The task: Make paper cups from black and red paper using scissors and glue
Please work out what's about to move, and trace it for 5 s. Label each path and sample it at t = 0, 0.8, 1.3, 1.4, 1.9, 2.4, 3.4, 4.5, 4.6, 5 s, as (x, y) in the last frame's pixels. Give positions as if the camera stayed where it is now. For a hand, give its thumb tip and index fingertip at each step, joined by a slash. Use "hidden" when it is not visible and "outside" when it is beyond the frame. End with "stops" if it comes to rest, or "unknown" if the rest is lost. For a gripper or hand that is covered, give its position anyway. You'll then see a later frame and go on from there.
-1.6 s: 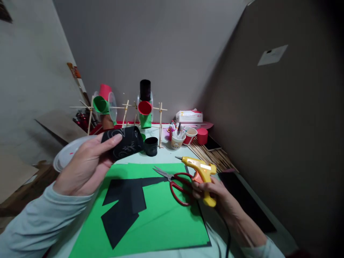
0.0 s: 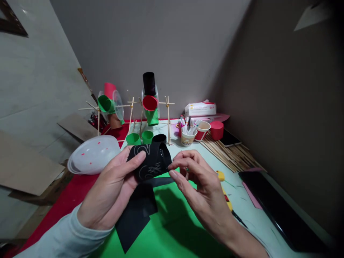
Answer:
black paper tube with swirl drawings: (150, 161) (159, 165) (163, 162) (164, 163) (166, 162) stops
left hand: (150, 150)/(151, 143) (145, 152)/(143, 151) (162, 161)/(147, 159) (163, 162)/(148, 160) (169, 165)/(158, 160) (169, 164)/(159, 161) (167, 165)/(156, 166) (168, 165)/(155, 168) (167, 165)/(154, 168) (169, 164)/(156, 165)
right hand: (173, 169)/(169, 171) (178, 173)/(181, 180) (182, 175)/(186, 182) (183, 175)/(187, 182) (183, 176)/(187, 184) (183, 177)/(187, 184) stops

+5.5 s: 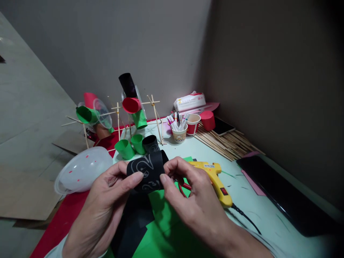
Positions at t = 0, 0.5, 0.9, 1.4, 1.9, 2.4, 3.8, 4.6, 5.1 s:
black paper tube with swirl drawings: (147, 172) (154, 170) (151, 173) (135, 161) (134, 160) (145, 170) (138, 158) (139, 165) (136, 165)
left hand: (149, 171)/(139, 174) (149, 167)/(143, 156) (151, 170)/(147, 154) (137, 159)/(130, 149) (138, 158)/(129, 149) (147, 166)/(144, 157) (125, 161)/(123, 164) (131, 159)/(130, 157) (128, 167)/(127, 172)
right hand: (165, 176)/(166, 181) (168, 180)/(167, 185) (162, 188)/(161, 195) (171, 169)/(169, 156) (165, 163)/(175, 184) (161, 166)/(162, 167) (151, 178)/(155, 160) (150, 185)/(155, 182) (155, 175)/(156, 184)

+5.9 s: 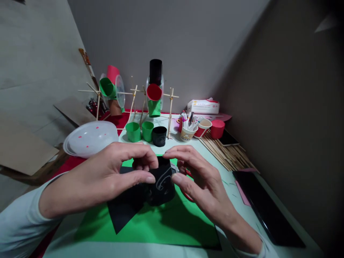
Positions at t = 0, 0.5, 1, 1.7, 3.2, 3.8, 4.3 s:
black paper tube with swirl drawings: (161, 182) (154, 184) (168, 158) (158, 169) (154, 173) (135, 159) (122, 151)
left hand: (155, 174)/(155, 177) (160, 166)/(162, 166) (149, 153)/(147, 162) (162, 170)/(163, 167) (162, 176)/(152, 180) (137, 158)/(136, 152) (129, 151)/(129, 156)
right hand: (170, 173)/(164, 159) (165, 171)/(168, 177) (182, 156)/(182, 161) (174, 176)/(176, 178) (176, 178)/(177, 158) (193, 182)/(188, 179) (187, 179)/(178, 172)

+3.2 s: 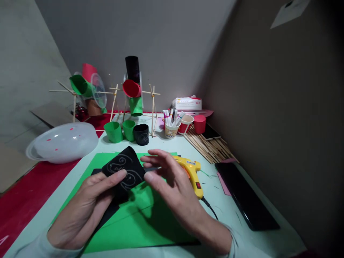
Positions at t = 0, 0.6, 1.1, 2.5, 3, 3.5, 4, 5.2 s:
black paper tube with swirl drawings: (125, 170) (102, 156) (80, 146) (133, 173) (119, 149) (104, 172) hidden (106, 168)
red-handled scissors: hidden (164, 172) (160, 171) (155, 163) (175, 145) (171, 150) (181, 148) (161, 164)
left hand: (133, 172)/(122, 177) (104, 154)/(105, 149) (86, 144)/(90, 152) (139, 172)/(140, 170) (123, 154)/(124, 152) (62, 148)/(46, 132) unknown
right hand: (145, 172)/(149, 152) (173, 177)/(169, 175) (169, 175)/(161, 169) (158, 173)/(155, 167) (176, 148)/(173, 138) (167, 142)/(157, 144) (156, 169)/(168, 139) (150, 178)/(152, 167)

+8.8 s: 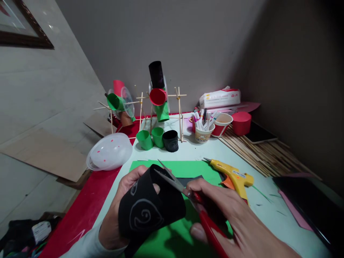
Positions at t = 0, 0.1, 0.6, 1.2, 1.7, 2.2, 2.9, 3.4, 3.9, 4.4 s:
black paper tube with swirl drawings: (150, 202) (151, 202) (151, 199) (149, 197) (141, 193) (145, 185) (177, 222) (187, 182) (179, 195) (177, 189)
red-handled scissors: (195, 200) (195, 200) (196, 200) (199, 190) (189, 189) (187, 189) (198, 215) stops
left hand: (162, 181)/(157, 180) (162, 180)/(158, 179) (154, 181)/(151, 174) (163, 179)/(156, 176) (142, 175)/(140, 174) (132, 188)/(142, 185) (167, 223)/(176, 221) (162, 176)/(160, 172) (175, 195)/(172, 201) (171, 188)/(170, 198)
right hand: (195, 220)/(189, 209) (195, 218)/(189, 207) (191, 214)/(189, 212) (190, 196)/(190, 196) (189, 200)/(188, 199) (195, 195)/(184, 182) (190, 223)/(194, 219) (206, 189)/(207, 196) (198, 195)/(198, 203) (194, 193)/(196, 182)

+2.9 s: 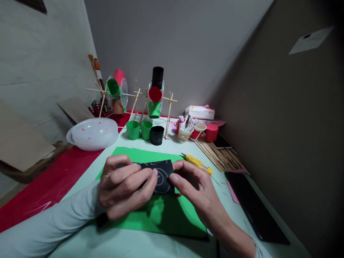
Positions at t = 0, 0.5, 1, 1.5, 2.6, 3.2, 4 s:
black paper tube with swirl drawings: (159, 177) (169, 156) (161, 165) (161, 160) (150, 145) (125, 136) (140, 155)
red-handled scissors: (178, 193) (178, 193) (178, 193) (178, 193) (168, 170) (167, 160) (170, 167)
left hand: (151, 177)/(158, 176) (149, 151)/(148, 149) (160, 160)/(154, 171) (157, 157)/(152, 171) (150, 145)/(137, 161) (121, 135)/(110, 155) (135, 151)/(121, 172)
right hand: (168, 174)/(170, 178) (182, 160)/(181, 166) (175, 166)/(174, 173) (173, 163)/(175, 156) (173, 166)/(170, 165) (170, 166)/(169, 159) (159, 195)/(162, 165)

